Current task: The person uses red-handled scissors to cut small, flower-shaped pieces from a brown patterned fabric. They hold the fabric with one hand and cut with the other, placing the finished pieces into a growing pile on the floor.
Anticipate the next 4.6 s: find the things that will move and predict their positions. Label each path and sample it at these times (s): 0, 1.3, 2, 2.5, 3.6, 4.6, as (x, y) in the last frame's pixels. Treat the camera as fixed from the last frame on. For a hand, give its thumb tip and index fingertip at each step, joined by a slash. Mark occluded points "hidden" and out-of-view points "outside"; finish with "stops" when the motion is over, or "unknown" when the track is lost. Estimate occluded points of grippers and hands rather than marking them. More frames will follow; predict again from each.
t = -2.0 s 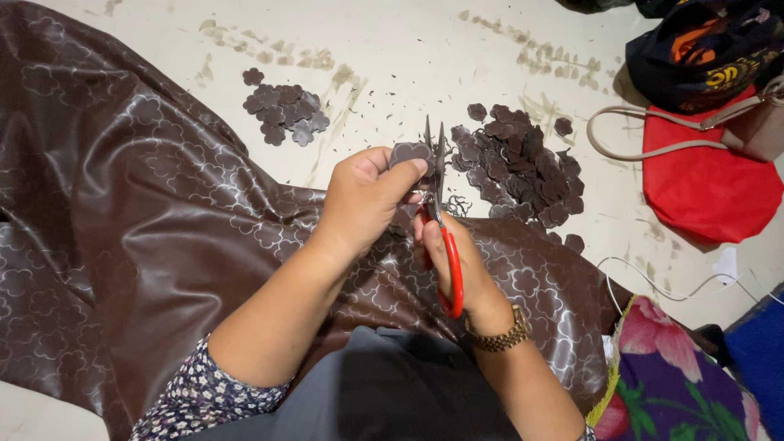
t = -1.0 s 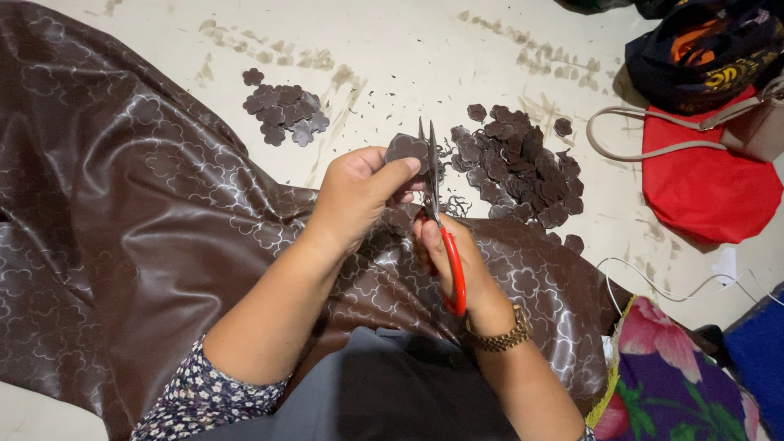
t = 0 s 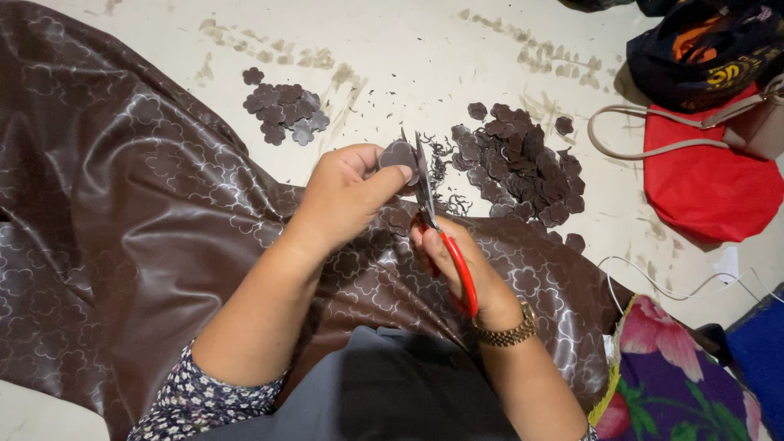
small brown flower-shaped fabric piece: (399, 163) (398, 171) (399, 172) (406, 180) (415, 184) (408, 174)
left hand: (404, 172)/(412, 175) (402, 180)/(403, 187) (402, 180)/(408, 186) (408, 183)/(410, 180) (416, 182)/(419, 189) (413, 175)/(407, 181)

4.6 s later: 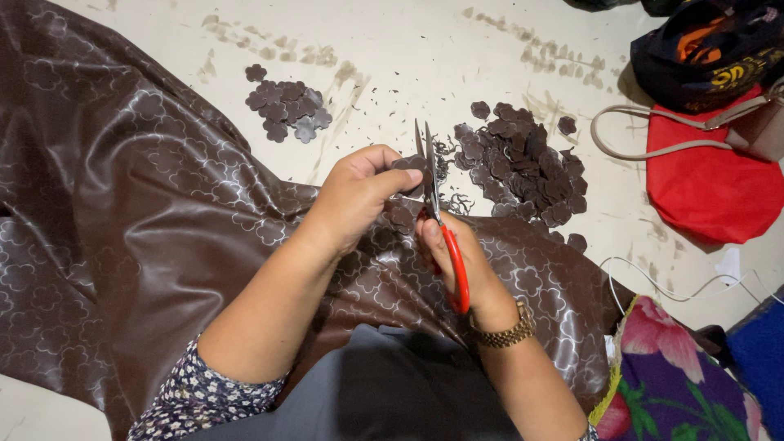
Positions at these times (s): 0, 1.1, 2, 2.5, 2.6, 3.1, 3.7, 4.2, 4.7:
small brown flower-shaped fabric piece: (410, 173) (402, 168) (401, 167) (389, 163) (387, 161) (392, 163) (391, 162) (386, 160) (389, 167)
left hand: (415, 174)/(410, 180) (406, 167)/(408, 166) (407, 165)/(410, 175) (400, 160)/(400, 162) (398, 160)/(398, 162) (403, 165)/(399, 163) (403, 164)/(399, 163) (395, 164)/(384, 145) (397, 173)/(385, 150)

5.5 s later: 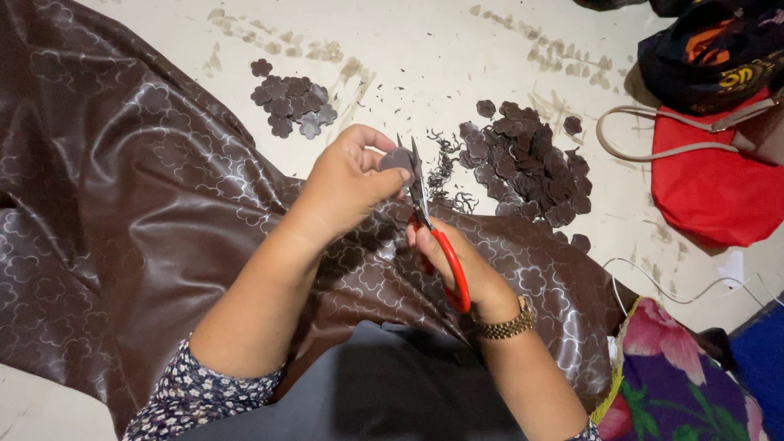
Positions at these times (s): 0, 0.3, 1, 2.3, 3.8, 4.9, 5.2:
small brown flower-shaped fabric piece: (397, 168) (400, 164) (397, 165) (419, 179) (425, 183) (405, 178) (401, 179)
left hand: (404, 174)/(393, 152) (405, 170)/(392, 147) (401, 172)/(390, 149) (419, 182)/(419, 182) (428, 181)/(424, 188) (407, 169)/(412, 174) (407, 172)/(410, 176)
right hand: (420, 232)/(413, 247) (421, 225)/(415, 244) (418, 230)/(416, 246) (432, 234)/(409, 232) (435, 223)/(425, 240) (428, 223)/(424, 246) (425, 230)/(418, 244)

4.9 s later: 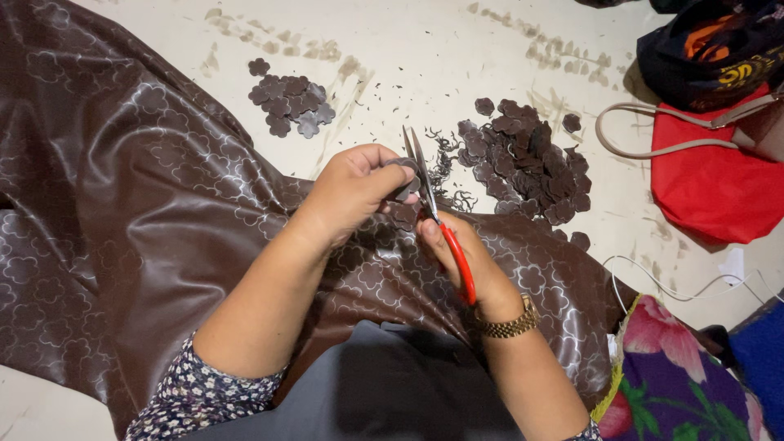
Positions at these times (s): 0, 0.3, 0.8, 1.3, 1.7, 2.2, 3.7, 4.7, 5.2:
small brown flower-shaped fabric piece: (403, 176) (399, 178) (398, 178) (396, 177) (391, 173) (386, 164) (397, 166) stops
left hand: (406, 168)/(410, 172) (405, 171)/(408, 174) (406, 173)/(408, 180) (404, 173)/(408, 179) (401, 174)/(403, 174) (397, 162)/(399, 163) (404, 172)/(405, 171) (404, 177)/(401, 170) (399, 174)/(396, 163)

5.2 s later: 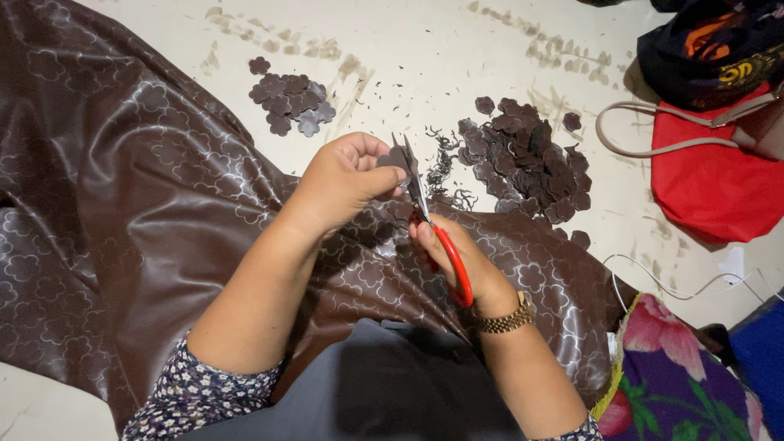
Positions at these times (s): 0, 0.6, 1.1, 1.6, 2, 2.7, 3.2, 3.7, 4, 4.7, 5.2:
small brown flower-shaped fabric piece: (396, 167) (399, 169) (406, 170) (415, 176) (421, 177) (416, 175) (416, 180) (417, 180) (415, 181) (412, 176) (407, 173)
left hand: (399, 172)/(396, 162) (402, 175)/(396, 162) (408, 174)/(407, 170) (415, 179)/(414, 176) (421, 180)/(415, 187) (415, 173)/(418, 174) (418, 180)/(414, 188) (419, 179)/(414, 188) (419, 178)/(415, 189) (413, 174)/(414, 179) (408, 171)/(411, 174)
right hand: (420, 225)/(414, 244) (419, 230)/(413, 244) (425, 227)/(411, 241) (433, 228)/(412, 239) (438, 227)/(412, 235) (428, 223)/(415, 235) (428, 227)/(408, 230) (429, 223)/(409, 227) (425, 226)/(401, 216) (425, 218)/(413, 235) (422, 216)/(414, 238)

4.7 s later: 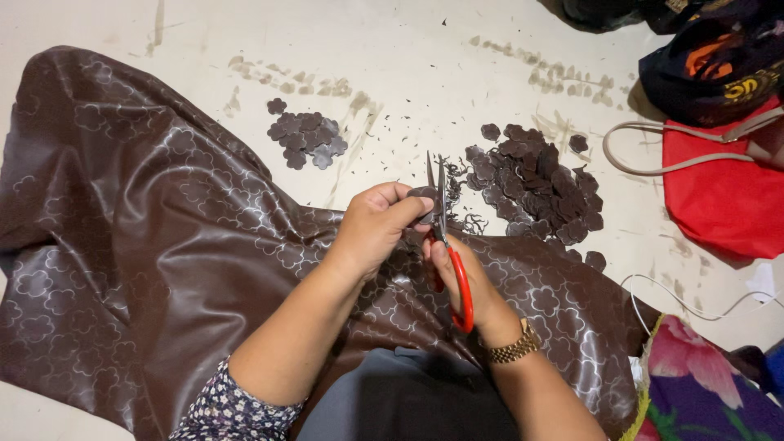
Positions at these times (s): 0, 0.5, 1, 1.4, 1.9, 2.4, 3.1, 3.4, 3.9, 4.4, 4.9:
small brown flower-shaped fabric piece: (423, 203) (418, 200) (414, 198) (409, 196) (407, 199) (403, 198) (396, 192) (398, 196) (397, 187) stops
left hand: (424, 201)/(425, 205) (419, 198)/(422, 201) (415, 193)/(418, 198) (410, 192)/(413, 195) (410, 199)/(411, 209) (409, 194)/(413, 199) stops

